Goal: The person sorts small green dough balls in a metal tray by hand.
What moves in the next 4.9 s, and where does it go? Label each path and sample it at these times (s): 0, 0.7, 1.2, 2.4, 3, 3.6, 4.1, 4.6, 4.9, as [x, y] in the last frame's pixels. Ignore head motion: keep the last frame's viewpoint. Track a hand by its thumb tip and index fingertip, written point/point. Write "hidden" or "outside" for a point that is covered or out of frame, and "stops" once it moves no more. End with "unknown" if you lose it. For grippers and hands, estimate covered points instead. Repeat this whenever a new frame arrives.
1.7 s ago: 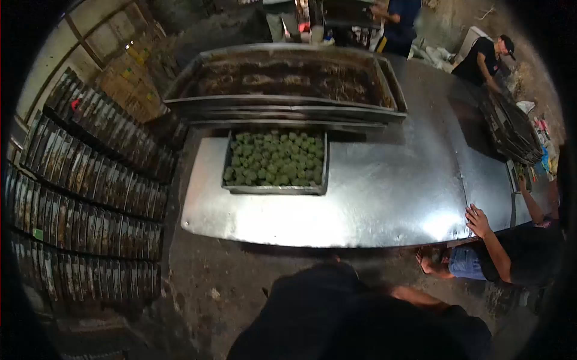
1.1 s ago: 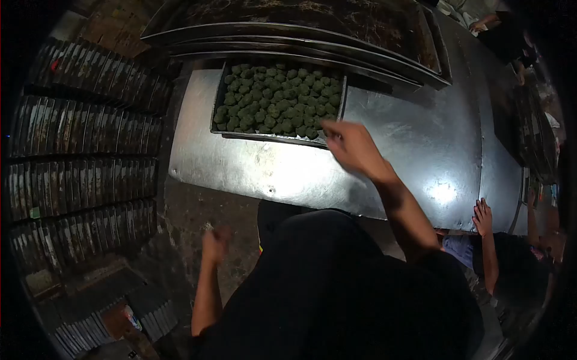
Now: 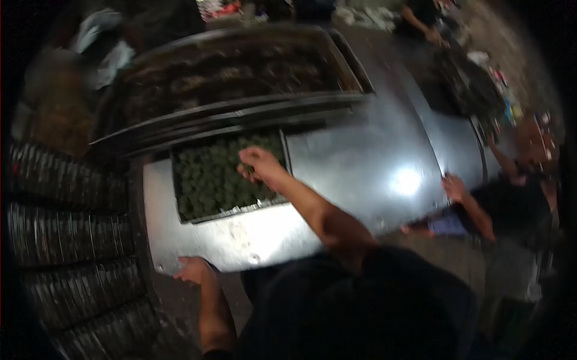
green dough ball: [249, 167] [275, 149] [274, 167] [226, 154] [277, 168] [269, 173] [238, 186] [218, 177] hidden
left hand: [178, 258]/[175, 279] [177, 258]/[172, 279] [178, 258]/[173, 279] [176, 256]/[172, 278] [189, 278]/[184, 285] [158, 294]/[161, 293] [144, 248]/[150, 254] stops
right hand: [244, 154]/[244, 159] [269, 130]/[265, 145] [267, 147]/[263, 163] [229, 150]/[226, 150] [273, 154]/[269, 165] [265, 159]/[259, 169] [234, 171]/[231, 182] [212, 187]/[215, 173] [225, 195]/[225, 184]

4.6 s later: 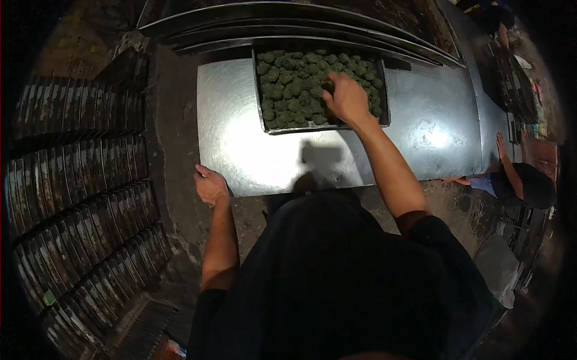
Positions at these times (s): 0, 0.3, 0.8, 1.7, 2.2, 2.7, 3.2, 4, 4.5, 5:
right hand: [319, 95]/[322, 82] [324, 106]/[326, 95] [396, 84]/[387, 110] [365, 99]/[360, 108] [373, 98]/[366, 118] [366, 105]/[362, 129] [362, 106]/[356, 127] [351, 101]/[353, 84] [377, 88]/[373, 83] [366, 84]/[360, 108]

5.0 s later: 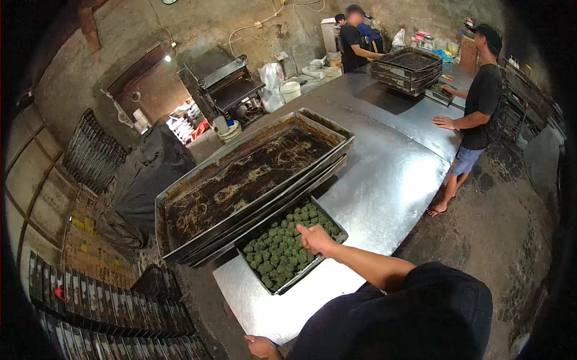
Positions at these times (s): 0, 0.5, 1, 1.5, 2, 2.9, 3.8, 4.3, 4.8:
right hand: [297, 229]/[306, 245] [300, 227]/[308, 241] [305, 228]/[314, 246] [305, 239]/[304, 233] [318, 225]/[320, 224] [295, 227]/[306, 241] [308, 234]/[310, 242] [316, 235]/[311, 227] [312, 217]/[308, 220]

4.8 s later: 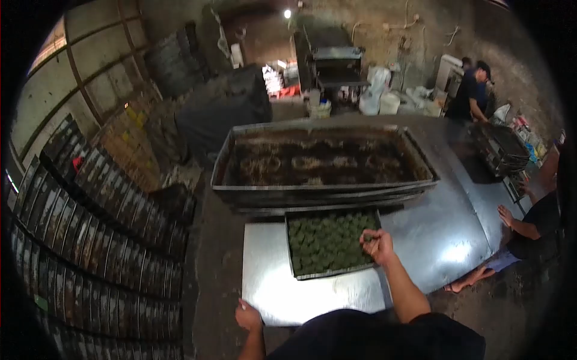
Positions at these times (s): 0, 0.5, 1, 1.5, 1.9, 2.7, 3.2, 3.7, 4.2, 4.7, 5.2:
green dough ball: [368, 238] [351, 246] [359, 245] [360, 247] [330, 245] [267, 262] hidden hidden hidden hidden hidden
green dough ball: hidden hidden hidden hidden hidden hidden hidden [376, 256] [374, 256] [367, 254] [344, 233]
left hand: [241, 300]/[242, 307] [240, 300]/[242, 308] [241, 299]/[242, 307] [241, 299]/[241, 306] [242, 299]/[241, 306] [242, 299]/[241, 304] [271, 266]/[270, 256] [288, 244]/[282, 235] [227, 319]/[225, 319] [234, 304]/[239, 307] [238, 302]/[239, 306]
right hand: [372, 230]/[366, 230] [355, 233]/[350, 243] [363, 231]/[359, 243] [362, 235]/[359, 244] [327, 245]/[329, 248] [372, 245]/[373, 243] [363, 230]/[362, 245] [379, 237]/[375, 250] [374, 242]/[369, 250] [366, 243]/[362, 252] [345, 239]/[343, 234]

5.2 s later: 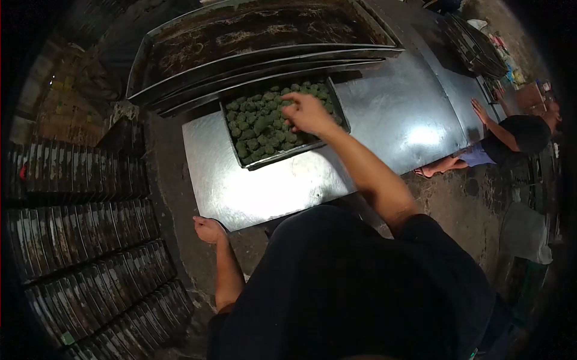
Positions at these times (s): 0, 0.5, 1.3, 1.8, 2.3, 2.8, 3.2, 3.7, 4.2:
green dough ball: hidden hidden [306, 119] [265, 94] hidden hidden hidden hidden hidden
green dough ball: hidden hidden hidden hidden hidden hidden hidden [317, 140] [279, 104]
right hand: [290, 109]/[288, 105] [330, 107]/[326, 104] [303, 98]/[299, 113] [274, 103]/[278, 100] [319, 108]/[320, 105] [319, 89]/[323, 109] [328, 112]/[334, 132] [315, 119]/[314, 131] [277, 114]/[279, 100]

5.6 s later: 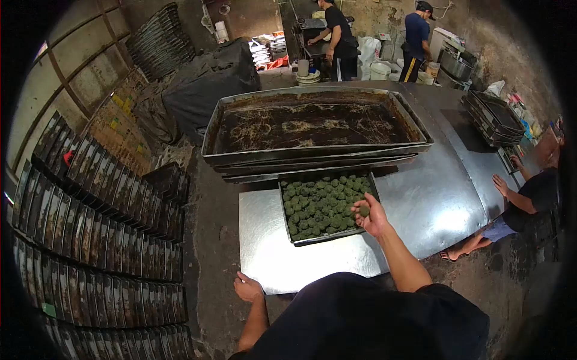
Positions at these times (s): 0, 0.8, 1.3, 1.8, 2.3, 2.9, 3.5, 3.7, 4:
green dough ball: [364, 211] hidden hidden hidden [269, 195] [264, 198] [258, 201] [257, 202] hidden
left hand: [239, 273]/[241, 279] [239, 273]/[240, 278] [239, 273]/[240, 278] [239, 272]/[240, 278] [239, 272]/[241, 278] [248, 217]/[242, 212] [260, 189]/[254, 189] [264, 196]/[258, 194] [293, 203]/[288, 195]
right hand: [365, 193]/[361, 205] [357, 195]/[360, 213] [350, 200]/[352, 217] [328, 212]/[334, 221] [358, 222]/[364, 213] [361, 192]/[362, 205] [372, 203]/[372, 217] [366, 204]/[367, 217] [363, 203]/[359, 216]

